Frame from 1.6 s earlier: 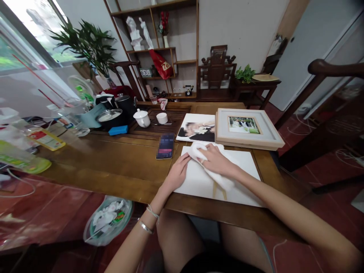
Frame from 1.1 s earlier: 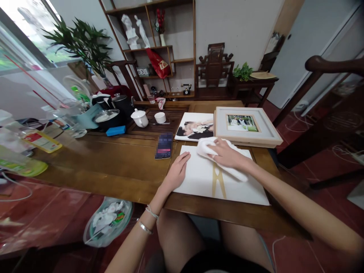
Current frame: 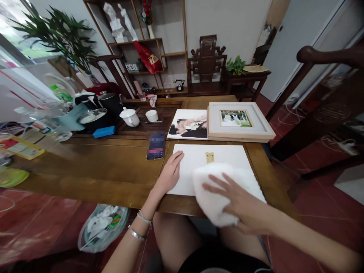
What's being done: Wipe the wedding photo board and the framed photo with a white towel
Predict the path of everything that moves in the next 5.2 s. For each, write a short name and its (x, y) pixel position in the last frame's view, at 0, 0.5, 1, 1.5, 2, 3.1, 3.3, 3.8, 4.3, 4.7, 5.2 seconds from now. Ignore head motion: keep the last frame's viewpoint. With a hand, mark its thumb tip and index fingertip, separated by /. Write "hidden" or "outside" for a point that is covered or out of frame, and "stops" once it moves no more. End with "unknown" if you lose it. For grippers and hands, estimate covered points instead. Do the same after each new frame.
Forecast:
white towel: (225, 193) (228, 161) (237, 168) (243, 205) (241, 160) (257, 206) (243, 167) (249, 194) (232, 168) (229, 172) (228, 187)
right hand: (236, 212)/(218, 211) (227, 172)/(224, 171) (235, 176)/(233, 175) (267, 233)/(254, 232) (246, 179)/(231, 175) (275, 230)/(244, 224) (240, 180)/(230, 176) (246, 222)/(243, 220) (224, 189)/(214, 181) (224, 189)/(213, 182) (222, 214)/(211, 203)

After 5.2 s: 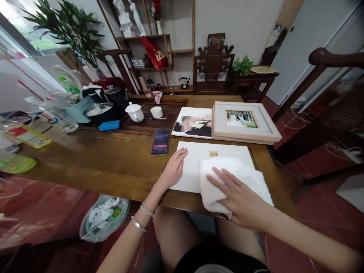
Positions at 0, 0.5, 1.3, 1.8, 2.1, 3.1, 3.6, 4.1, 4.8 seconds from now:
white towel: (231, 186) (213, 158) (208, 185) (210, 151) (215, 182) (220, 184) (199, 153) (259, 171) (247, 170)
right hand: (224, 212)/(213, 201) (205, 179)/(201, 170) (193, 205)/(191, 197) (201, 161)/(193, 155) (206, 209)/(197, 196) (208, 196)/(199, 186) (183, 145)/(184, 146) (243, 168)/(235, 165) (246, 189)/(236, 186)

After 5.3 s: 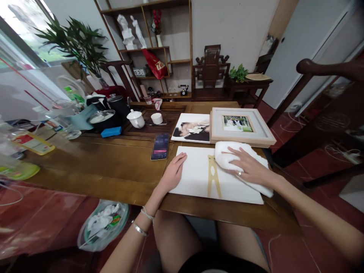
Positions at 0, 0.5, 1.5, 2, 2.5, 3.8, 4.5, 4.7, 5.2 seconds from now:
white towel: (241, 162) (256, 204) (226, 174) (216, 186) (208, 160) (210, 158) (211, 158) (213, 156) (211, 174)
right hand: (231, 172)/(227, 169) (258, 222)/(239, 218) (222, 186)/(209, 183) (215, 209)/(201, 203) (204, 180)/(195, 172) (206, 170)/(197, 164) (208, 171)/(200, 165) (208, 169)/(199, 163) (203, 191)/(194, 182)

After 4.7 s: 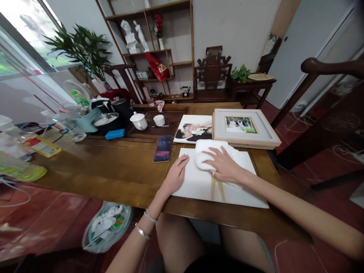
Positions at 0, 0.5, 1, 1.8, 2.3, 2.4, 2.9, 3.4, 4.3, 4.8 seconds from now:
white towel: (216, 159) (214, 177) (212, 195) (216, 158) (200, 157) (205, 158) (253, 174) (224, 164) (246, 176) (256, 191)
right hand: (211, 171)/(202, 165) (206, 195)/(197, 185) (198, 222)/(192, 208) (203, 157)/(198, 157) (189, 153)/(186, 153) (193, 156)/(189, 154) (239, 166)/(231, 162) (211, 157)/(208, 153) (251, 191)/(240, 190) (261, 204)/(241, 196)

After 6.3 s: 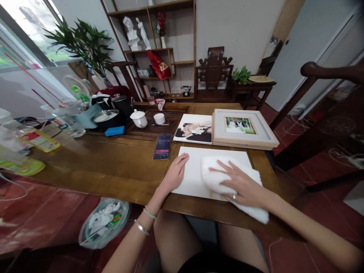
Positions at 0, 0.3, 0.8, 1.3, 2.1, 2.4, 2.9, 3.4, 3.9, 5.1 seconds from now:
white towel: (232, 180) (218, 169) (212, 163) (212, 188) (215, 178) (214, 163) (217, 180) (227, 194) (238, 164) (250, 190)
right hand: (227, 193)/(217, 189) (212, 180)/(204, 175) (205, 173)/(196, 167) (202, 208)/(192, 198) (212, 194)/(203, 188) (208, 177)/(200, 171) (215, 195)/(205, 190) (233, 217)/(218, 215) (233, 178)/(225, 173) (251, 206)/(245, 205)

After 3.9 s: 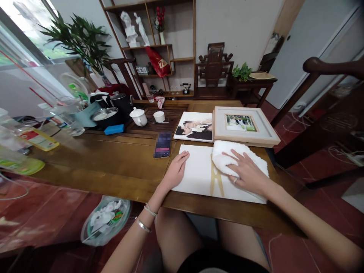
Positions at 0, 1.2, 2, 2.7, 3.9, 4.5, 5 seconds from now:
white towel: (239, 162) (252, 188) (255, 202) (257, 206) (219, 164) (217, 162) (219, 191)
right hand: (234, 176)/(226, 171) (252, 203)/(246, 202) (268, 228)/(251, 226) (262, 228)/(246, 223) (210, 170)/(203, 162) (206, 167)/(201, 158) (206, 206)/(195, 194)

